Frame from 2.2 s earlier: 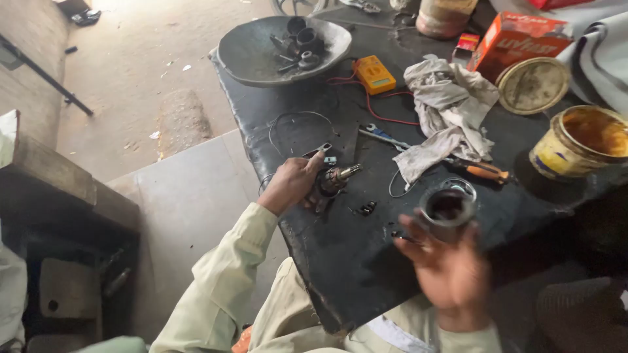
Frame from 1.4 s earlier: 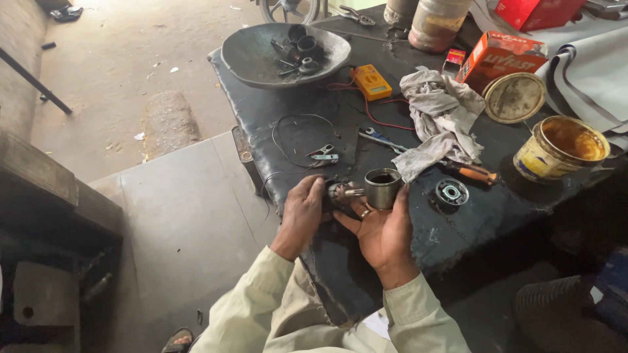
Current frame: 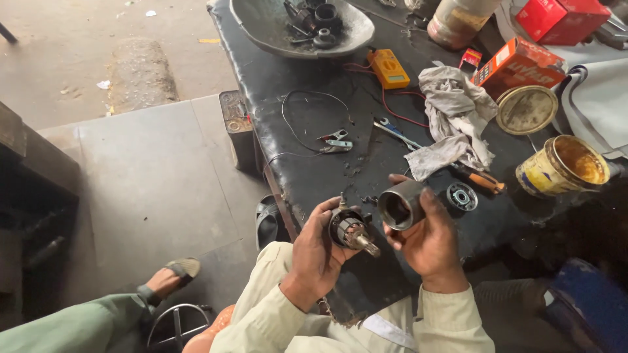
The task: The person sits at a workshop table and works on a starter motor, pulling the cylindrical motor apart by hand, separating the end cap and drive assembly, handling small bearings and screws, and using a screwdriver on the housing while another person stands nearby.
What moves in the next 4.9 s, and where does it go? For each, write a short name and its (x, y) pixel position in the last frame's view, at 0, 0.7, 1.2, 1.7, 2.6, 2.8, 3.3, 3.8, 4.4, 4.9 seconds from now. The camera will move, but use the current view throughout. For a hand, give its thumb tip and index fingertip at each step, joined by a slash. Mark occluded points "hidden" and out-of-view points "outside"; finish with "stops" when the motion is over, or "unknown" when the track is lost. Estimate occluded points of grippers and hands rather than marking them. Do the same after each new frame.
motor armature with splined shaft and rear bracket: (351, 231) (355, 232) (358, 235) (346, 226) (351, 222) (354, 221) (365, 223) (360, 219) (357, 218) (355, 215)
cylindrical steel motor housing: (403, 204) (381, 207) (380, 207) (399, 198) (438, 204) (438, 224) (426, 229) (395, 232) (380, 232) (376, 225)
left hand: (327, 212)/(343, 200) (346, 208)/(343, 198) (358, 210)/(347, 199) (339, 204)/(337, 196) (328, 200)/(342, 194) (332, 202)/(342, 193) (358, 222)/(350, 195) (364, 225)/(358, 197) (353, 223)/(358, 196) (350, 219)/(354, 194)
right hand: (434, 189)/(396, 178) (409, 203)/(375, 178) (404, 206)/(376, 177) (391, 217)/(411, 177) (436, 211)/(452, 183) (446, 231)/(438, 202) (408, 239)/(440, 199) (373, 235)/(410, 206) (358, 238)/(391, 207) (354, 232)/(387, 200)

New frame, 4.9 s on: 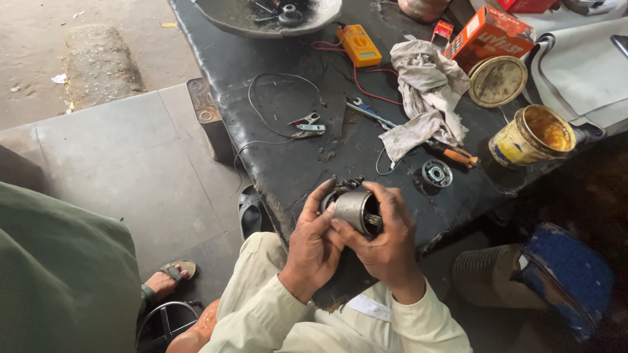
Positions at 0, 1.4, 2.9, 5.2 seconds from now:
motor armature with splined shaft and rear bracket: (336, 203) hidden hidden (350, 253)
cylindrical steel motor housing: (357, 211) (364, 194) (357, 195) (338, 230)
left hand: (331, 207)/(333, 182) (380, 179)/(376, 176) (386, 184)/(358, 160) (372, 291)/(306, 191)
right hand: (335, 221)/(366, 185) (347, 218)/(369, 167) (337, 213)/(362, 175) unknown

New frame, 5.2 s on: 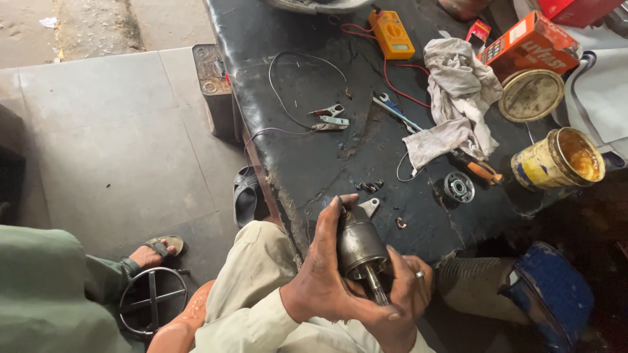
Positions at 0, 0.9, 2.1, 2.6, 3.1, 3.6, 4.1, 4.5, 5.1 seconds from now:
motor armature with splined shaft and rear bracket: (371, 277) (367, 273) (367, 272) (363, 262) (361, 246) (365, 201) (369, 187) (368, 206) (374, 214)
cylindrical steel motor housing: (360, 248) (353, 242) (354, 241) (351, 234) (353, 232) (361, 198) (354, 188) (342, 197) (347, 200)
left hand: (388, 318)/(331, 202) (383, 308)/(325, 191) (387, 304)/(335, 192) (386, 292)/(327, 184) (385, 271)/(324, 173) (389, 188)/(340, 141) (361, 163)/(324, 131) (326, 215)/(317, 161) (347, 226)/(319, 169)

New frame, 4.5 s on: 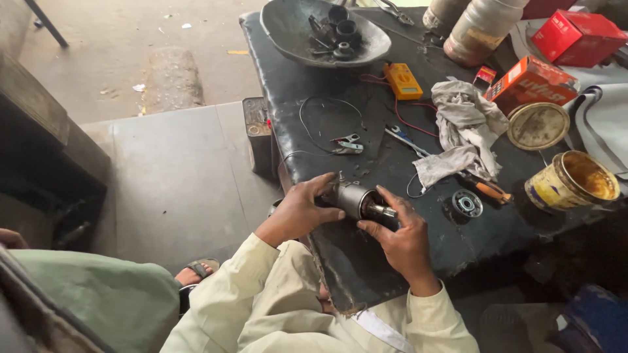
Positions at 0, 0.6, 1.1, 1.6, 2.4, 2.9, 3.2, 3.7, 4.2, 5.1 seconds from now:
motor armature with splined shaft and rear bracket: (377, 209) (381, 215) (370, 216) (368, 208) (372, 220) (370, 220) (369, 219) (369, 218) (366, 219) (357, 222)
cylindrical steel motor housing: (354, 200) (358, 203) (354, 203) (354, 191) (359, 200) (357, 200) (356, 200) (356, 199) (352, 201) (342, 205)
left hand: (340, 216)/(334, 172) (357, 223)/(335, 176) (357, 225)/(328, 165) (356, 217)/(329, 155) (356, 228)/(331, 163) (355, 227)/(328, 165) (354, 227)/(330, 168) (353, 226)/(328, 168) (348, 227)/(322, 172) (343, 227)/(318, 180)
right hand: (360, 224)/(379, 188) (364, 227)/(386, 195) (420, 233)/(438, 210) (424, 238)/(434, 222) (370, 233)/(383, 214) (370, 233)/(377, 226) (370, 235)/(377, 227) (370, 234)/(378, 225) (368, 235)/(374, 225) (361, 239)/(367, 226)

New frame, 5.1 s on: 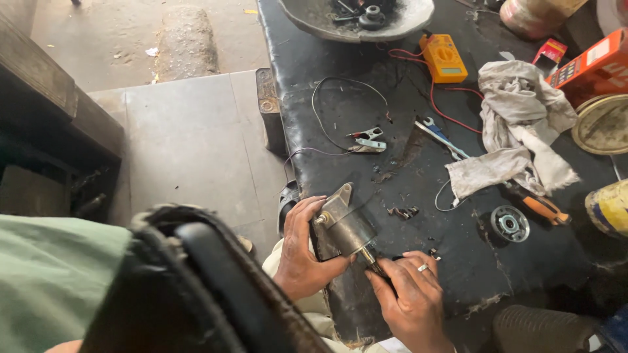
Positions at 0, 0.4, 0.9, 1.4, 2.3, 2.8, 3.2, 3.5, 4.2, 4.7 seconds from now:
motor armature with splined shaft and rear bracket: (367, 255) (375, 242) (409, 253) (426, 253) (397, 238) (384, 240) (405, 253) (408, 259) (412, 246) (410, 242)
cylindrical steel motor housing: (349, 232) (356, 224) (386, 245) (399, 246) (385, 235) (370, 234) (386, 241) (383, 243) (385, 234) (383, 232)
left hand: (350, 257)/(321, 201) (358, 251)/(326, 199) (350, 222)/(359, 213) (361, 237)/(378, 211) (388, 268)/(381, 202) (370, 261)/(372, 203) (385, 274)/(387, 216) (379, 273)/(385, 219) (380, 261)/(379, 210) (378, 257)/(377, 208)
right hand: (370, 275)/(379, 262) (383, 265)/(402, 247) (374, 274)/(414, 223) (387, 269)/(421, 222) (376, 253)/(415, 210) (435, 263)/(449, 244) (404, 271)/(420, 242) (397, 263)/(410, 243) (507, 256)/(536, 239) (492, 248)/(538, 229)

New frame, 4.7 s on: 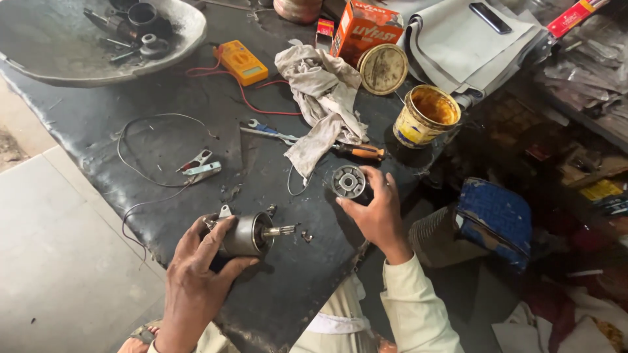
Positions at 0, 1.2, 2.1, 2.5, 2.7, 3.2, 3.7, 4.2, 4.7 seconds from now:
motor armature with splined shaft and rear bracket: (272, 231) (283, 230) (291, 228) (265, 223) (265, 221) (265, 223) (263, 224) (260, 218) (260, 218)
cylindrical steel motor housing: (245, 235) (255, 231) (268, 228) (244, 216) (245, 212) (243, 215) (241, 214) (236, 209) (236, 209)
round motor end cap with bearing: (348, 182) (338, 195) (334, 198) (332, 200) (331, 200) (326, 201) stops
small metal washer: hidden (336, 194) (335, 197) (333, 199) (331, 199) (337, 199) (348, 187) stops
left hand: (252, 259)/(228, 218) (259, 256)/(243, 213) (285, 242)/(254, 206) (252, 234)/(234, 189) (254, 234)/(234, 187) (260, 237)/(229, 187) (255, 236)/(221, 188) (216, 242)/(183, 212) (199, 246)/(172, 224)
right hand: (341, 199)/(359, 169) (333, 213)/(342, 191) (329, 219)/(336, 199) (329, 222)/(335, 201) (328, 223)/(333, 201) (335, 202)/(334, 197) (356, 176)/(357, 174) (424, 142)/(433, 117) (409, 143)/(418, 124)

